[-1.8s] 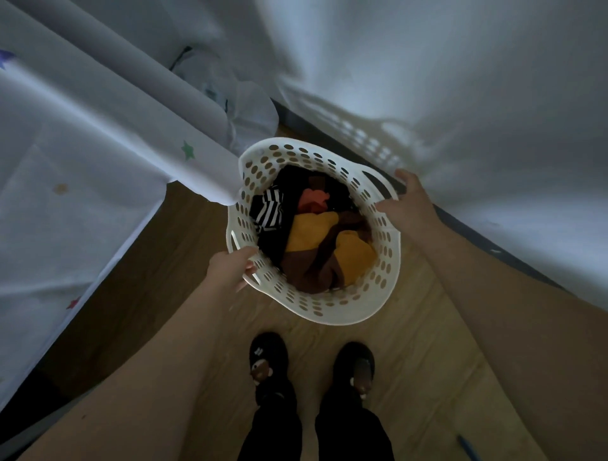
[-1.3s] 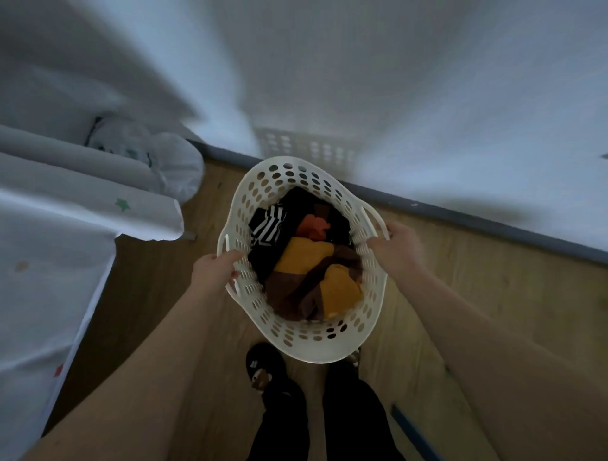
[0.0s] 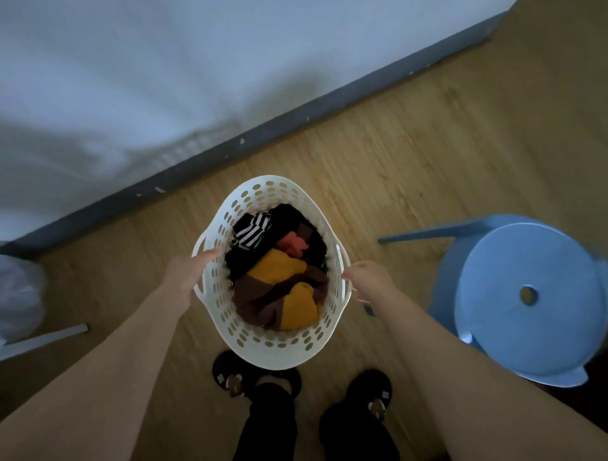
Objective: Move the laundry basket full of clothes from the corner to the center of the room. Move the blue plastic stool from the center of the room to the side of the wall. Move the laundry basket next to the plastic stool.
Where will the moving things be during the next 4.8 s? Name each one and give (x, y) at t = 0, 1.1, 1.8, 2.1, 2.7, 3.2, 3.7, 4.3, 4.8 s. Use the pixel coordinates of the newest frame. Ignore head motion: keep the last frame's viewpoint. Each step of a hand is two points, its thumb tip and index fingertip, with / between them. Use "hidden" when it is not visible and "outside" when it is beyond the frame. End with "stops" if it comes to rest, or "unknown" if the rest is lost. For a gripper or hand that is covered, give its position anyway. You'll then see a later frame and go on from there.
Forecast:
white laundry basket with clothes: (274, 271) (324, 148) stops
blue plastic stool: (527, 296) (526, 297) (587, 222) outside outside outside outside (463, 69) (463, 69)
left hand: (224, 251)/(209, 260) (517, 265)/(475, 250) (575, 189)/(529, 178) outside/(569, 77) outside outside outside outside (221, 208)/(170, 201)
right hand: (346, 278)/(344, 279) (592, 312)/(604, 314) outside outside outside outside outside outside (346, 184)/(343, 157)

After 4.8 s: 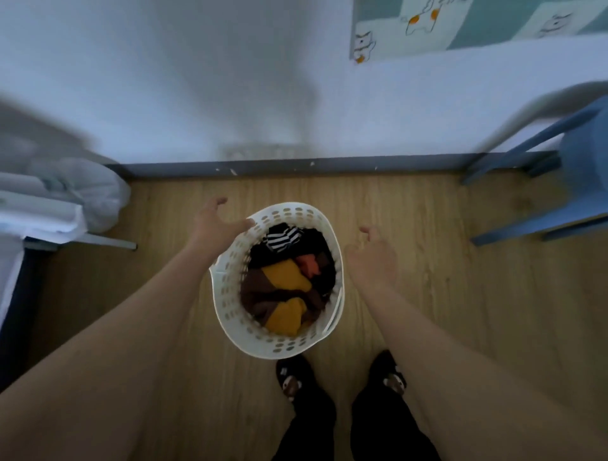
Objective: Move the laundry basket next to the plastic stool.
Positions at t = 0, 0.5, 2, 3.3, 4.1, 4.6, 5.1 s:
white laundry basket with clothes: (280, 280) (279, 276) outside outside outside outside outside
left hand: (254, 220)/(225, 197) (235, 250)/(217, 241) outside unknown
right hand: (350, 245)/(361, 223) (332, 301)/(345, 291) outside unknown

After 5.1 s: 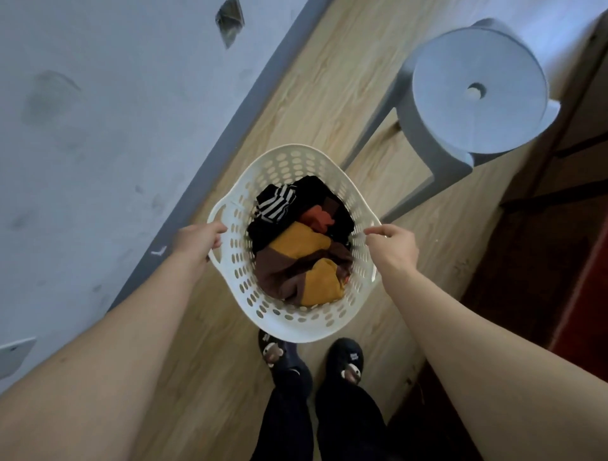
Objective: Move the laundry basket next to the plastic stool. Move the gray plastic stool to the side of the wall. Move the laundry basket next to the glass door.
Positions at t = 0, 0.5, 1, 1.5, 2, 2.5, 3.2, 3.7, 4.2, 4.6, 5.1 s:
white laundry basket with clothes: (296, 243) (301, 255) (308, 256) stops
gray plastic stool: (475, 93) (475, 93) (475, 93) (472, 96) (461, 108) (439, 18) outside outside outside stops
left hand: (223, 226)/(219, 234) (245, 202)/(223, 191) (422, 58)/(390, 47) (462, 62)/(410, 90) (444, 79)/(424, 101) outside/(393, 24) outside outside outside outside/(264, 21) (201, 136)/(180, 136)
right hand: (375, 241)/(364, 229) (373, 231)/(371, 223) (509, 91)/(500, 82) (558, 54)/(557, 42) (509, 57)/(506, 69) outside outside outside outside outside (323, 144)/(326, 126)

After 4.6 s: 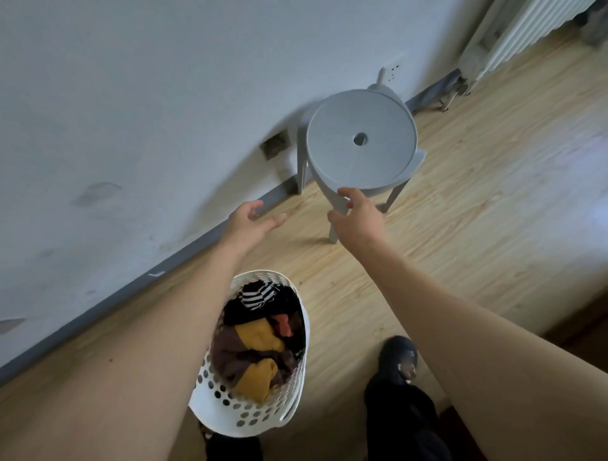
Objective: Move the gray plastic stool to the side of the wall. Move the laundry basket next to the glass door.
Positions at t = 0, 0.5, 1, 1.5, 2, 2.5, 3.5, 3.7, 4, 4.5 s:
white laundry basket with clothes: (252, 354) (252, 354) (269, 328) (268, 328) (316, 338) (450, 304) outside outside outside outside
left hand: (283, 212)/(262, 201) (167, 276)/(165, 256) (197, 324)/(189, 308) (207, 316)/(203, 318) (262, 307)/(257, 314) (474, 237)/(470, 237) outside outside outside outside
right hand: (334, 209)/(341, 187) (248, 327)/(263, 307) (273, 389)/(294, 378) (285, 389)/(303, 379) outside/(412, 433) outside outside outside outside outside

